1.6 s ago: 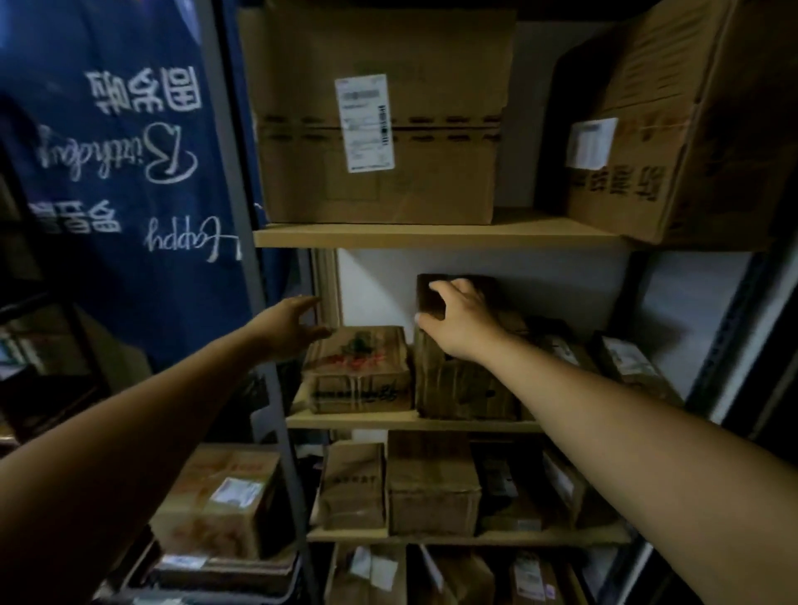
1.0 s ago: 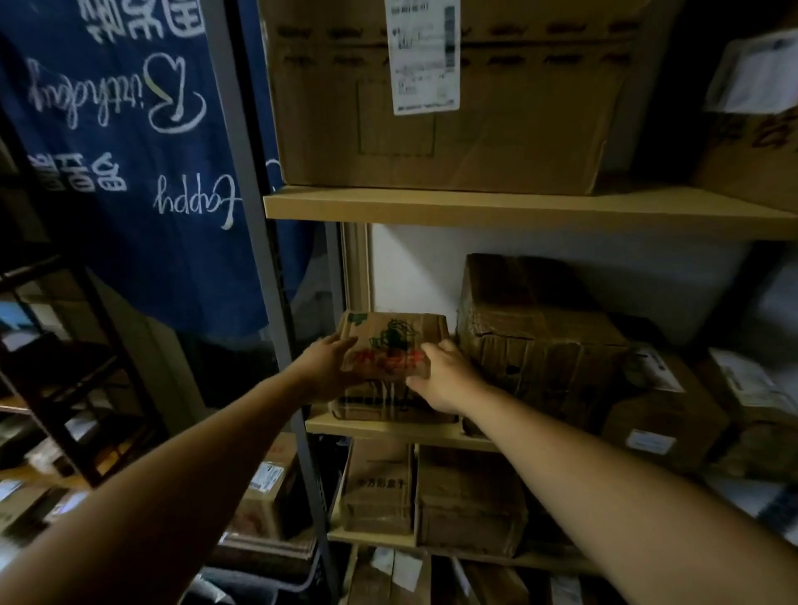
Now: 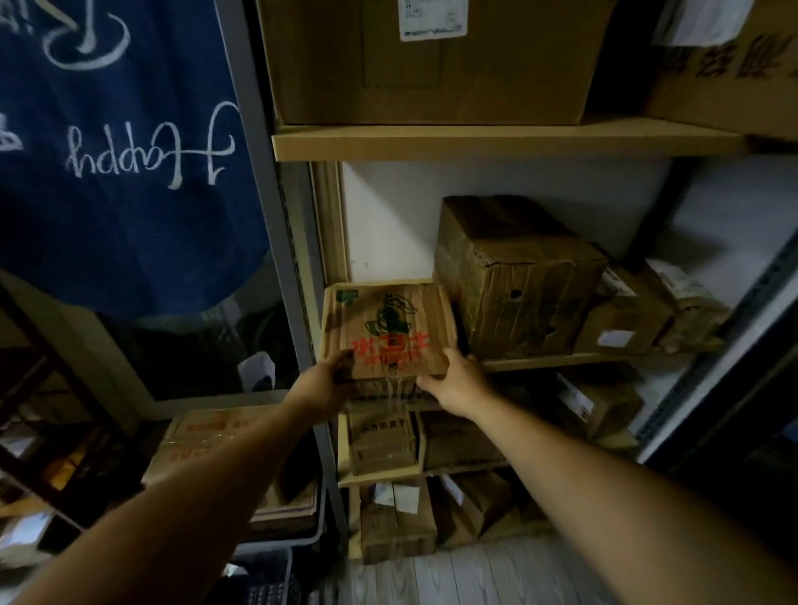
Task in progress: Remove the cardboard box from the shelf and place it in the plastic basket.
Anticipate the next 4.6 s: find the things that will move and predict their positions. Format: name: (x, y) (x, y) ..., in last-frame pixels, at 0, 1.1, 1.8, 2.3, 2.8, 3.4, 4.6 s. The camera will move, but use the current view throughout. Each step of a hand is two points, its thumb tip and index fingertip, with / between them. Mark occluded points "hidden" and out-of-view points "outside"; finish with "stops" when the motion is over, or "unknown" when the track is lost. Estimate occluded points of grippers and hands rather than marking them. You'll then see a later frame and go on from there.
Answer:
flat cardboard box marked 9817: (388, 339) (410, 295) (408, 263) (389, 302) (393, 345) (389, 335) (384, 314)
left hand: (358, 381)/(352, 345) (358, 274)/(337, 232) (321, 206)/(305, 201) (344, 289)/(295, 252) (375, 363)/(347, 327) (371, 368)/(375, 333) (420, 333)/(403, 270)
right hand: (415, 373)/(445, 346) (482, 249)/(521, 207) (501, 204)/(516, 175) (461, 289)/(494, 222) (444, 341)/(450, 325) (424, 370)/(432, 329) (476, 319)/(485, 275)

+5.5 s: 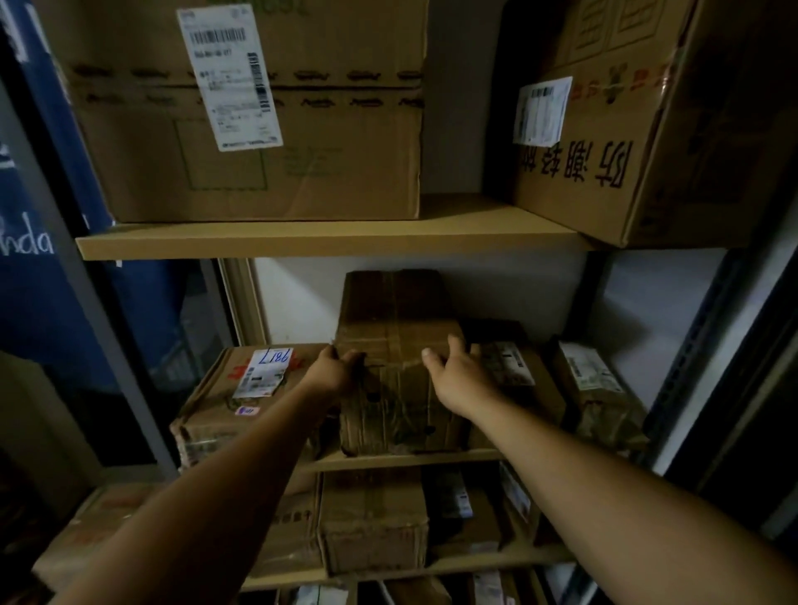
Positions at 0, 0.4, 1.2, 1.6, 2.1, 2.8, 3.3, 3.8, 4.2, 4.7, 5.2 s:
large cardboard box with green label: (397, 362) (395, 363) (395, 483) (415, 456) (407, 409) (399, 441) (405, 453) (399, 449) (393, 465) (309, 527) outside
left hand: (360, 346)/(351, 352) (355, 410)/(347, 388) (338, 455)/(330, 435) (353, 446)/(334, 368) (357, 422)/(344, 405) (347, 437)/(353, 426) (344, 456)/(326, 380) (333, 473)/(299, 390) (289, 535)/(257, 386) outside/(156, 477) outside
right hand: (428, 347)/(450, 332) (435, 397)/(468, 359) (447, 458)/(490, 418) (483, 411)/(518, 365) (468, 383)/(500, 354) (437, 429)/(461, 410) (476, 423)/(480, 385) (480, 417)/(504, 361) (504, 435)/(533, 348) (409, 513)/(447, 380) outside

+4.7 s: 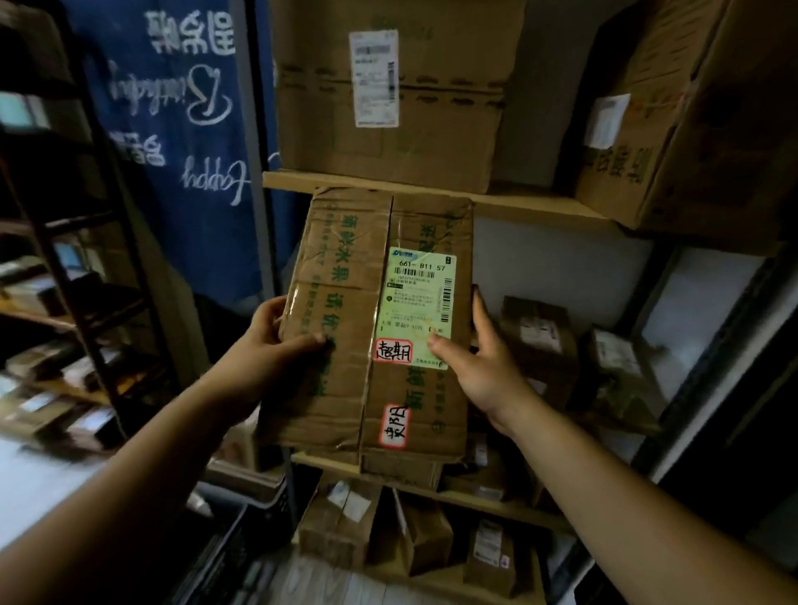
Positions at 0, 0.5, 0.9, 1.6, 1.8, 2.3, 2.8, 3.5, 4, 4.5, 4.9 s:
large cardboard box with green label: (374, 324) (135, 374) (38, 425) (82, 454) (94, 492) (145, 520) (158, 544) (166, 561) (168, 568) (160, 571) (160, 571)
left hand: (332, 334)/(302, 291) (40, 423)/(54, 358) outside (35, 471)/(53, 438) (58, 504)/(71, 480) (118, 531)/(128, 499) (118, 581)/(132, 534) (131, 595)/(148, 555) (132, 598)/(154, 565) (92, 579)/(114, 538) (26, 521)/(62, 476)
right hand: (427, 337)/(467, 280) (182, 394)/(220, 351) (70, 432)/(130, 388) (102, 471)/(151, 445) (109, 504)/(152, 483) (157, 537)/(191, 519) (153, 577)/(187, 547) outside/(187, 571) outside/(189, 581) (118, 586)/(162, 559) (64, 533)/(124, 512)

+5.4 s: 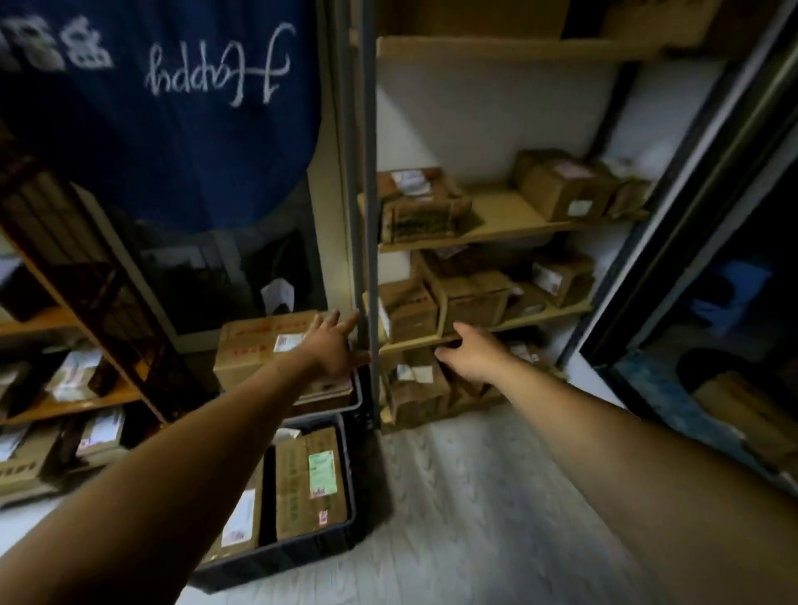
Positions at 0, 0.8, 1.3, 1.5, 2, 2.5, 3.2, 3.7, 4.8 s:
medium cardboard box with white label and red sticker: (561, 185) (561, 185) (561, 185) (561, 185) (561, 185) (539, 195) (550, 177) (563, 168) (480, 198)
left hand: (372, 349)/(356, 302) (534, 208)/(520, 171) (604, 180)/(586, 149) (623, 178)/(603, 149) (595, 166)/(568, 150) (584, 172)/(569, 178) (613, 185)/(577, 169) (632, 186)/(595, 160) (573, 233)/(535, 202)
right hand: (435, 349)/(452, 325) (589, 222)/(605, 206) (656, 193)/(654, 185) (671, 183)/(670, 177) (629, 171)/(630, 164) (596, 175)/(597, 177) (617, 188)/(619, 171) (637, 190)/(639, 167) (591, 221)/(574, 188)

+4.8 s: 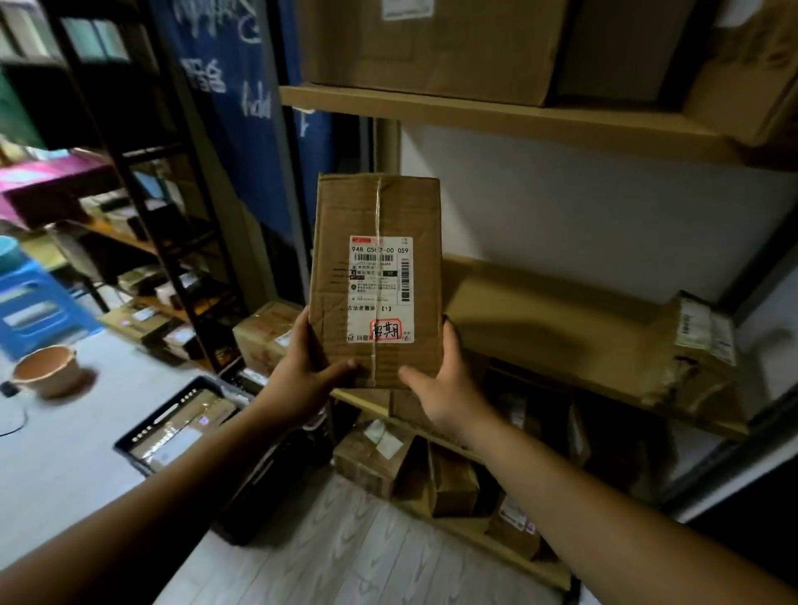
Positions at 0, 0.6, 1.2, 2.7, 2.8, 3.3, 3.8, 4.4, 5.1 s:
medium cardboard box with white label and red sticker: (377, 281) (189, 279) (145, 234) (110, 272) (112, 285) (161, 375) (169, 406) (168, 407) (161, 405)
left hand: (352, 366)/(327, 305) (141, 359)/(119, 304) (94, 287)/(85, 248) (44, 290)/(64, 261) (49, 303)/(68, 273) (124, 393)/(137, 369) (139, 420)/(153, 398) (146, 420)/(156, 395) (92, 378)/(113, 357)
right hand: (398, 366)/(440, 315) (182, 352)/(230, 303) (127, 284)/(170, 254) (64, 302)/(110, 296) (71, 315)/(116, 308) (141, 401)/(176, 391) (155, 428)/(186, 418) (153, 425)/(181, 414) (118, 381)/(149, 382)

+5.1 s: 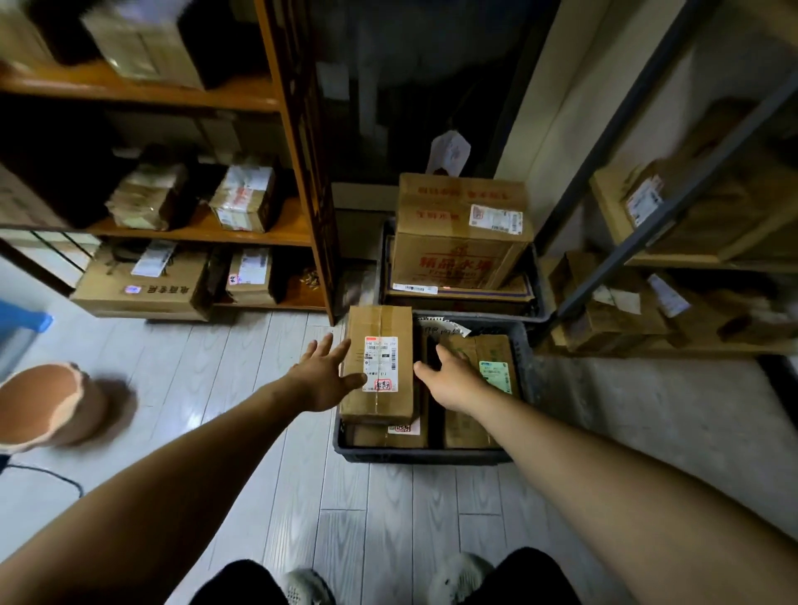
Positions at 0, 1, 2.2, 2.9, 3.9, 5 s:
left hand: (367, 373)/(346, 328) outside outside outside outside outside
right hand: (416, 358)/(440, 339) outside outside outside outside outside

